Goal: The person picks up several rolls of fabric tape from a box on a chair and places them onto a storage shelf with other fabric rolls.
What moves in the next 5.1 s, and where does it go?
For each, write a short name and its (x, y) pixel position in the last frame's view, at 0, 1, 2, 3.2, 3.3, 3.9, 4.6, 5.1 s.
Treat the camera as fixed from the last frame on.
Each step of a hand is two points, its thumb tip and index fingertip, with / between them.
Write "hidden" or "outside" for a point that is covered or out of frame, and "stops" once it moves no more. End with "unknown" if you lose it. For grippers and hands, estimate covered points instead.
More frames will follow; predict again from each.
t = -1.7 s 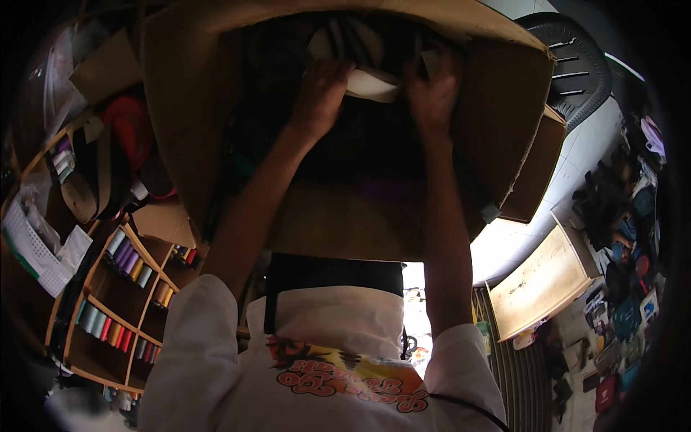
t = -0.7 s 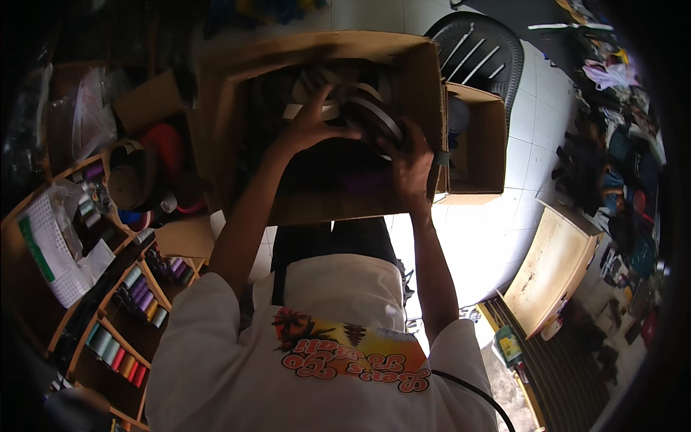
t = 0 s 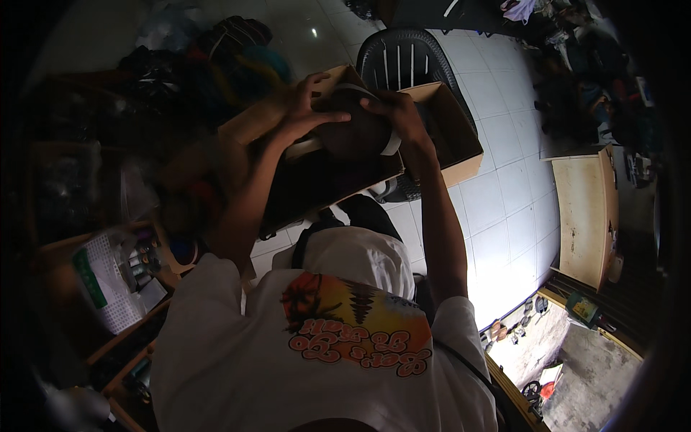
brown tape roll with white stripe: (354, 124) (267, 91) (638, 195) (616, 115) (615, 114) (631, 116) (613, 63) (607, 49)
left hand: (344, 120)/(332, 96) (275, 87)/(263, 74) (645, 190)/(631, 153) (621, 105)/(609, 87) (620, 104)/(608, 86) (636, 109)/(625, 101) (612, 56)/(600, 50) unknown
right hand: (367, 107)/(366, 100) (361, 106)/(367, 87) (641, 211)/(637, 197) (626, 111)/(618, 94) (625, 109)/(618, 93) (637, 118)/(632, 107) (621, 74)/(616, 69) unknown

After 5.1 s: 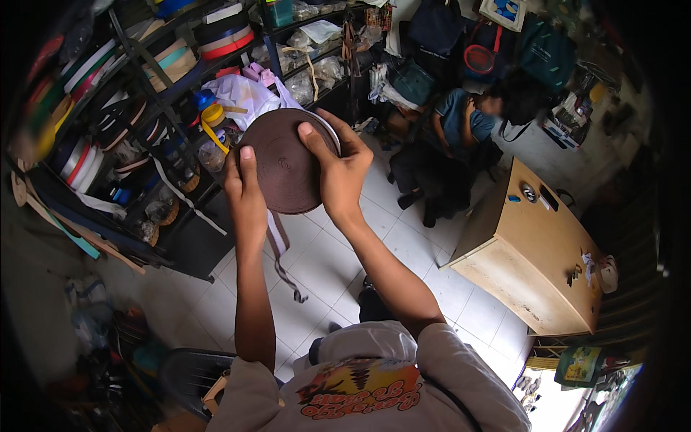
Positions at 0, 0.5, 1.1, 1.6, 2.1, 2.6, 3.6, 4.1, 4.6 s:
brown tape roll with white stripe: (287, 161) (318, 58) (285, 18) outside outside outside outside outside outside
left hand: (245, 147)/(250, 141) (292, 55)/(283, 55) (265, 20)/(260, 18) outside outside outside outside outside outside
right hand: (299, 132)/(312, 117) (329, 38)/(338, 31) (300, 11)/(311, 9) outside outside outside outside outside outside

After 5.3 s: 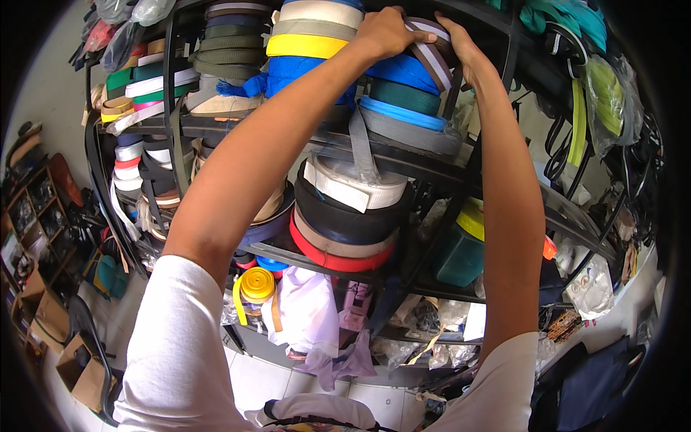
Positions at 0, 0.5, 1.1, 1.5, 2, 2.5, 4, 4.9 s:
brown tape roll with white stripe: (428, 45) (412, 48) (406, 53) (409, 54) hidden hidden hidden hidden
left hand: (431, 39)/(398, 23) (439, 50)/(391, 23) (432, 52)/(379, 35) (436, 50)/(367, 28) (121, 314)/(126, 307) unknown
right hand: (437, 15)/(433, 31) (437, 24)/(433, 46) (427, 34)/(430, 51) (440, 19)/(433, 38) (141, 286)/(141, 281) unknown

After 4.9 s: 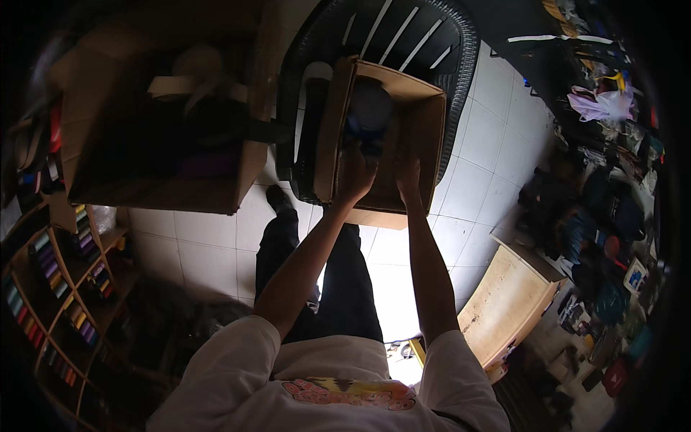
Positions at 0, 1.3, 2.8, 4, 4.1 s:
black tape roll: (368, 105) (423, 173) (605, 264) hidden hidden
left hand: (378, 161)/(361, 137) (407, 170)/(377, 152) (612, 261)/(611, 243) unknown
right hand: (393, 154)/(400, 141) (443, 165)/(437, 153) (606, 275)/(605, 258) unknown

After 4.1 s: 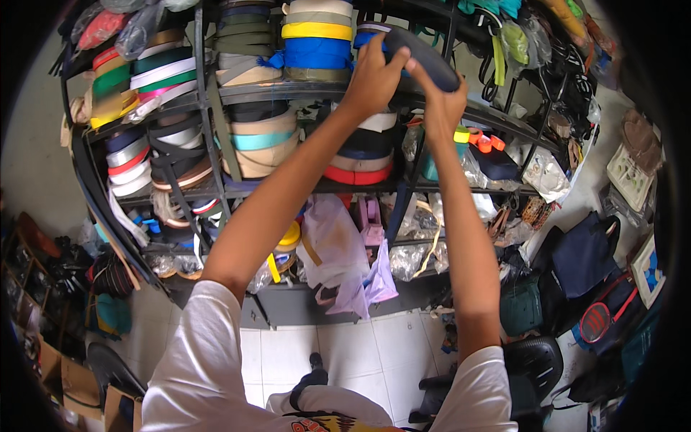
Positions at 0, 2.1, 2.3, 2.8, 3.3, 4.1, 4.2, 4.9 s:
left hand: (405, 55)/(382, 38) (277, 137)/(266, 136) (192, 273)/(186, 269) outside unknown
right hand: (410, 69)/(450, 74) (333, 137)/(327, 134) (228, 261)/(224, 259) outside unknown

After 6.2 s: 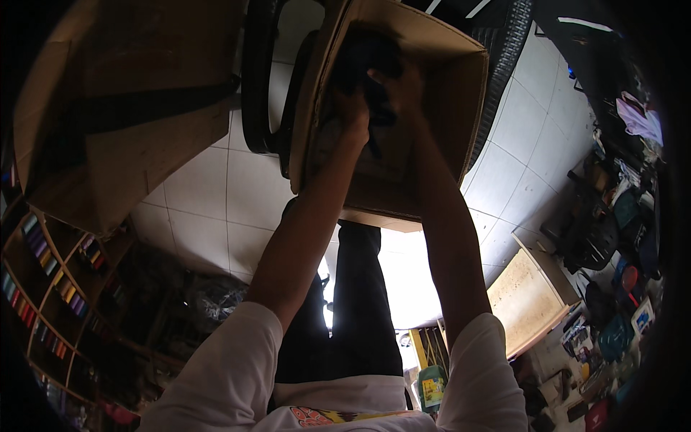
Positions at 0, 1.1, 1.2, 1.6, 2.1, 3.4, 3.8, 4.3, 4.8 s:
navy blue tape roll: (367, 65) (549, 420) (551, 416) (590, 400) hidden hidden hidden hidden hidden
left hand: (359, 84)/(342, 82) (559, 403)/(572, 382) (564, 396)/(574, 381) (607, 379)/(611, 362) unknown
right hand: (369, 73)/(396, 53) (550, 392)/(568, 375) (554, 393)/(568, 379) (598, 388)/(602, 376) unknown

